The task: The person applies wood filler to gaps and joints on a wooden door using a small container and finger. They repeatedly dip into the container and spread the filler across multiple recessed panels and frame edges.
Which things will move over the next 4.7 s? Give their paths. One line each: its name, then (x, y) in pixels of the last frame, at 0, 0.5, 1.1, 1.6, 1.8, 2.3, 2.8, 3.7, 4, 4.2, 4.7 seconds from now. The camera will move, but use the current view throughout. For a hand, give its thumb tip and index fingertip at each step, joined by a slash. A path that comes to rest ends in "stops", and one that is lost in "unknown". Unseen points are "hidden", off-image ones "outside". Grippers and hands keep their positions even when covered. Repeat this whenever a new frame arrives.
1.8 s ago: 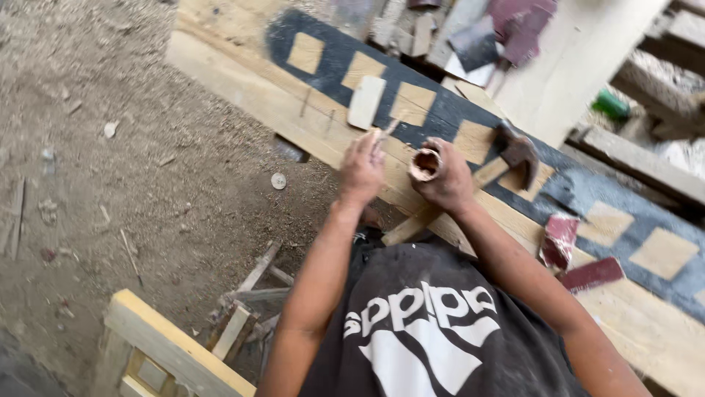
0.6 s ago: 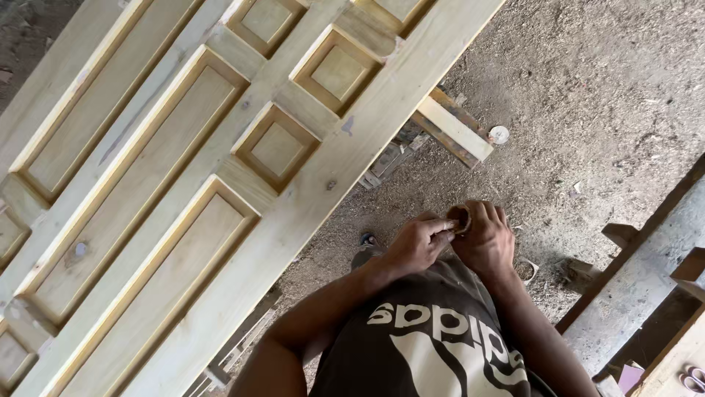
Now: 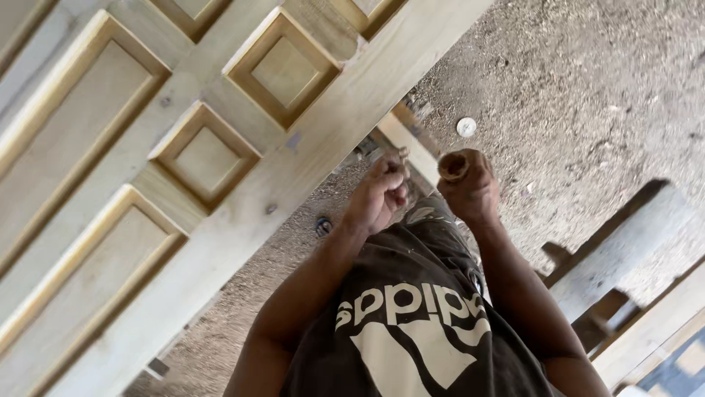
small round container of wood filler: (454, 167) (533, 97) (521, 87) (529, 86) (528, 84) (521, 91) (503, 104) (470, 191) (448, 179) (428, 158) (402, 137)
thin wooden stick: (402, 158) (417, 89) hidden hidden hidden hidden hidden hidden hidden hidden hidden
left hand: (400, 179)/(406, 155) (417, 103)/(410, 87) (425, 120)/(408, 107) (435, 84)/(416, 82) (448, 71)/(413, 70) (441, 77)/(415, 74) (399, 95)/(374, 69) (227, 99)/(220, 71) (225, 112)/(213, 78) (225, 107)/(234, 79) (200, 97)/(217, 69)
right hand: (449, 171)/(459, 159) (527, 121)/(529, 96) (518, 103)/(512, 74) (532, 103)/(525, 78) (532, 101)/(526, 73) (526, 107)/(518, 82) (498, 117)/(491, 97) (457, 204)/(468, 182) (436, 189)/(444, 165) (419, 174)/(421, 152) (398, 155)/(399, 132)

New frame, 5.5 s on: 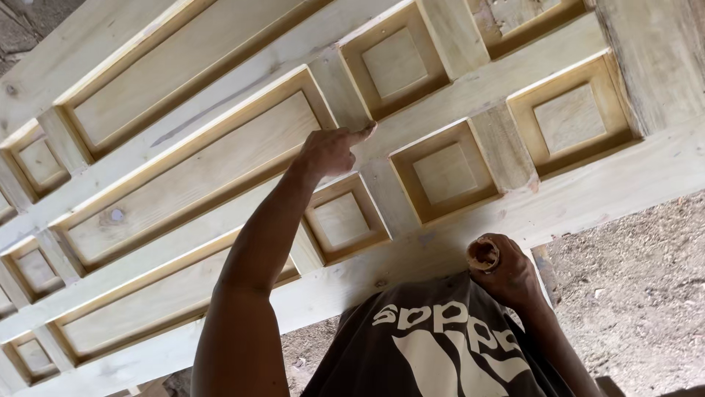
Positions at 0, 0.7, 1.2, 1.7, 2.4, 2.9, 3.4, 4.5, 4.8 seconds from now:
small round container of wood filler: (484, 255) (527, 234) (530, 221) (543, 192) (565, 187) (565, 193) (522, 191) (569, 190) (569, 192)
left hand: (346, 157)/(375, 123) (366, 155)/(384, 123) (434, 126)/(450, 81) (502, 205)/(528, 183) (459, 149)/(476, 109) (462, 149)/(484, 103) (515, 223)/(529, 208) (428, 117)/(436, 77) (427, 112)/(428, 92)
right hand: (471, 266)/(482, 241) (511, 246)/(526, 221) (507, 240)/(518, 228) (545, 181)/(553, 170) (558, 189)/(584, 171) (553, 191)/(579, 173) (522, 183)/(536, 172) (557, 198)/(591, 173) (558, 198)/(591, 175)

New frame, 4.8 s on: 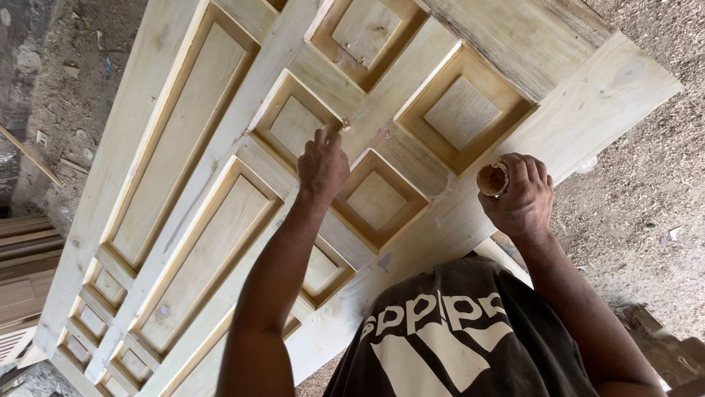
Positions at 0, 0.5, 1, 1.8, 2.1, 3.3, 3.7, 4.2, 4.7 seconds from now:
small round container of wood filler: (492, 180) (492, 181) (492, 181) (517, 191) (509, 199) (365, 208) (386, 182) (393, 179) (400, 186)
left hand: (340, 153)/(335, 136) (343, 148)/(343, 119) (389, 156)/(393, 120) (390, 180)/(394, 160) (401, 230)/(404, 208) (280, 326)/(278, 308) (296, 252)/(283, 220) (284, 251)/(286, 230) (297, 349)/(293, 329)
right hand: (487, 188)/(504, 159) (487, 188)/(504, 159) (485, 192)/(504, 159) (490, 192)/(523, 168) (476, 202)/(508, 172) (344, 214)/(369, 188) (357, 188)/(399, 170) (362, 184)/(403, 162) (391, 180)/(377, 180)

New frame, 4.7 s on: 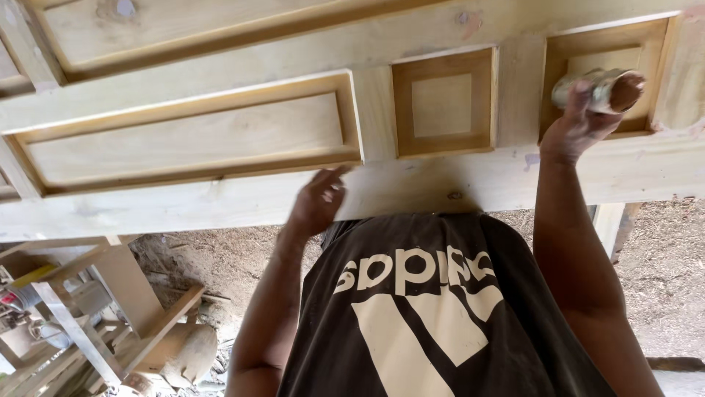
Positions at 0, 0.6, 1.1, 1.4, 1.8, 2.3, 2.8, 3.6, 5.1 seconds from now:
small round container of wood filler: (604, 92) (574, 193) (574, 194) (575, 192) (575, 192) (575, 198) (568, 196) (494, 177) (312, 145)
left hand: (343, 188)/(349, 163) (373, 195)/(380, 161) (381, 193)/(391, 159) (361, 198)/(349, 168) (374, 202)/(361, 172) (387, 191)/(370, 165) (491, 195)/(483, 149) (476, 214)/(482, 188) (306, 183)/(317, 159)
right hand: (581, 78)/(599, 65) (547, 187)/(582, 173) (543, 190)/(581, 176) (546, 188)/(590, 173) (541, 189)/(579, 174) (546, 192)/(590, 182) (540, 188)/(581, 176) (487, 173)/(502, 159) (311, 162)/(312, 128)

